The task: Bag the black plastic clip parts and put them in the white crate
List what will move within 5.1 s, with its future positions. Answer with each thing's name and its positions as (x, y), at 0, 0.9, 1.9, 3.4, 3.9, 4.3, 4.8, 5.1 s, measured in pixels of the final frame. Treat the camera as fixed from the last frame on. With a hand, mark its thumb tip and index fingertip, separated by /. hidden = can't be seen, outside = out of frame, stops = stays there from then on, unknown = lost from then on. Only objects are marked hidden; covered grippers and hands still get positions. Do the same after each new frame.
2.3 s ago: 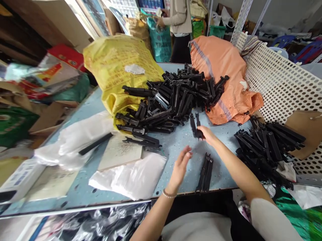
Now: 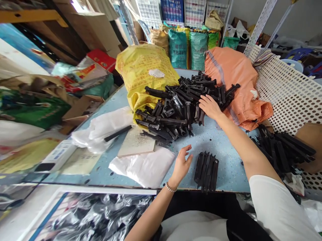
black plastic clip part: (200, 114) (199, 171) (198, 174) (199, 179) (202, 182) (196, 186) stops
left hand: (191, 155)/(191, 147) (204, 167)/(205, 162) (205, 173)/(201, 167) (205, 179)/(205, 164) (205, 179)/(206, 166) (198, 162)/(205, 173) (197, 164)/(202, 173) (194, 162)/(201, 171)
right hand: (201, 107)/(197, 108) (209, 159)/(207, 155) (208, 165)/(207, 167) (208, 163)/(211, 160) (204, 164)/(203, 156) (206, 164)/(201, 158) (202, 171)/(198, 162) (209, 159)/(206, 170)

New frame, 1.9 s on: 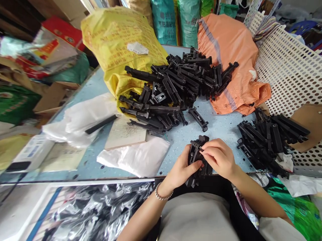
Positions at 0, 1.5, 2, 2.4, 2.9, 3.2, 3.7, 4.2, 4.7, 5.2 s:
black plastic clip part: (195, 161) (196, 165) (199, 168) (192, 173) (191, 173) (190, 173) (186, 180) (191, 180) stops
left hand: (201, 160)/(197, 154) (201, 166)/(201, 151) (202, 166)/(203, 153) (194, 149)/(202, 159) (193, 151)/(199, 160) (189, 150)/(198, 158) (190, 157)/(195, 163) (193, 158)/(199, 160) (192, 155)/(198, 162) (193, 154)/(197, 165)
right hand: (205, 152)/(204, 154) (205, 150)/(207, 146) (200, 151)/(199, 143) (202, 151)/(197, 145) (199, 158)/(193, 149) (206, 146)/(202, 157) (197, 168)/(204, 171) (202, 167)/(208, 170) (202, 164)/(206, 166) (201, 163)/(207, 169)

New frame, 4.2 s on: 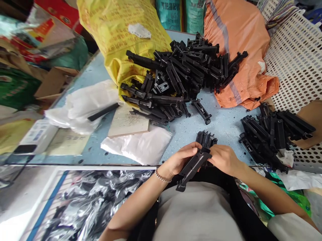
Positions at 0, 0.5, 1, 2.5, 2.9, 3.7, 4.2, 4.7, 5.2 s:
black plastic clip part: (193, 169) (192, 168) (191, 169) (193, 165) (193, 164) (190, 144) (189, 142) (189, 143) hidden
black plastic clip part: (202, 112) (202, 112) (202, 112) (202, 112) (202, 112) (202, 112) (202, 112) (202, 112) (186, 120)
left hand: (197, 148)/(201, 151) (195, 146)/(201, 153) (196, 145)/(199, 156) (194, 139)/(203, 152) (195, 136)/(203, 149) (199, 135)/(197, 135) (191, 130)/(188, 133) (189, 134)/(189, 133) (189, 126)/(187, 120)
right hand: (205, 157)/(210, 161) (205, 155)/(208, 157) (204, 154)/(209, 160) (204, 148)/(208, 146) (205, 147)/(206, 144) (201, 141)/(205, 147) (196, 159)/(196, 149) (205, 140)/(207, 136) (197, 131)/(197, 123)

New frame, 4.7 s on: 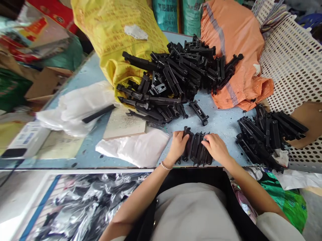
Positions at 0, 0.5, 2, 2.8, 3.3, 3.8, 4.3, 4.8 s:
black plastic clip part: (199, 113) (183, 122) (186, 144) (184, 145) (186, 146) (189, 147) (188, 148) hidden
black plastic clip part: hidden hidden hidden hidden (159, 102) (159, 102) (158, 98) (180, 134)
left hand: (187, 135)/(186, 134) (186, 127)/(184, 122) (190, 133)/(189, 132) unknown
right hand: (203, 141)/(205, 137) (195, 133)/(195, 125) (189, 161)/(197, 161) (188, 166)/(194, 167) (190, 171)/(196, 163) (217, 141)/(221, 137) (171, 100)/(171, 98) (196, 132)/(196, 126)

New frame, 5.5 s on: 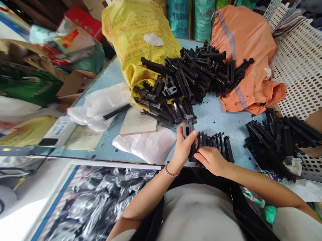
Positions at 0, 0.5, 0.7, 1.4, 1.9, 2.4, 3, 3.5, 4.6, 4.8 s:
black plastic clip part: (190, 137) (190, 148) (190, 148) hidden hidden hidden hidden hidden hidden hidden
black plastic clip part: (188, 108) (179, 108) (181, 111) (192, 126) (208, 136) (205, 139) (205, 143) (202, 149) (181, 145) (173, 130)
left hand: (194, 130)/(189, 127) (189, 138)/(185, 130) (188, 136)/(184, 128) (182, 123)/(192, 115) (203, 136)/(201, 129) (204, 140)/(199, 129) (205, 138)/(200, 129) (203, 136)/(199, 131) (178, 136)/(178, 135) (169, 118)/(171, 120)
right hand: (193, 156)/(198, 160) (181, 113)/(186, 110) (185, 118)/(187, 113) (199, 140)/(192, 140) (214, 134)/(213, 134) (212, 132)/(211, 136) (211, 132)/(211, 138) (208, 128)/(210, 137) (215, 147)/(220, 134) (216, 148)/(220, 134)

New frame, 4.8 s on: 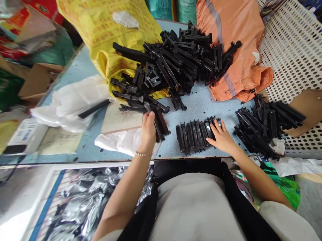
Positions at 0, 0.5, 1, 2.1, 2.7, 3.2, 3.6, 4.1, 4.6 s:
black plastic clip part: (158, 123) (163, 103) hidden hidden hidden hidden hidden hidden hidden
black plastic clip part: (182, 139) (182, 139) (173, 152) (163, 133) (144, 139) hidden hidden hidden hidden
black plastic clip part: hidden hidden (188, 135) (188, 135) (188, 135) (188, 142) (182, 142) (175, 129) (164, 124)
clear plastic bag: hidden hidden (134, 141) (139, 140) (137, 142) (82, 232) hidden hidden hidden
left hand: (154, 111)/(157, 113) (165, 104)/(158, 95) (166, 156)/(175, 148) (130, 145)/(140, 137) (148, 164)/(152, 151) (98, 212)/(94, 215) unknown
right hand: (207, 138)/(211, 124) (203, 140)/(199, 135) (181, 158)/(171, 144) (168, 138)/(168, 141) (155, 147)/(154, 151) (184, 137)/(174, 133) (188, 129)/(183, 130) (176, 141)/(174, 139) (167, 136)/(167, 138)

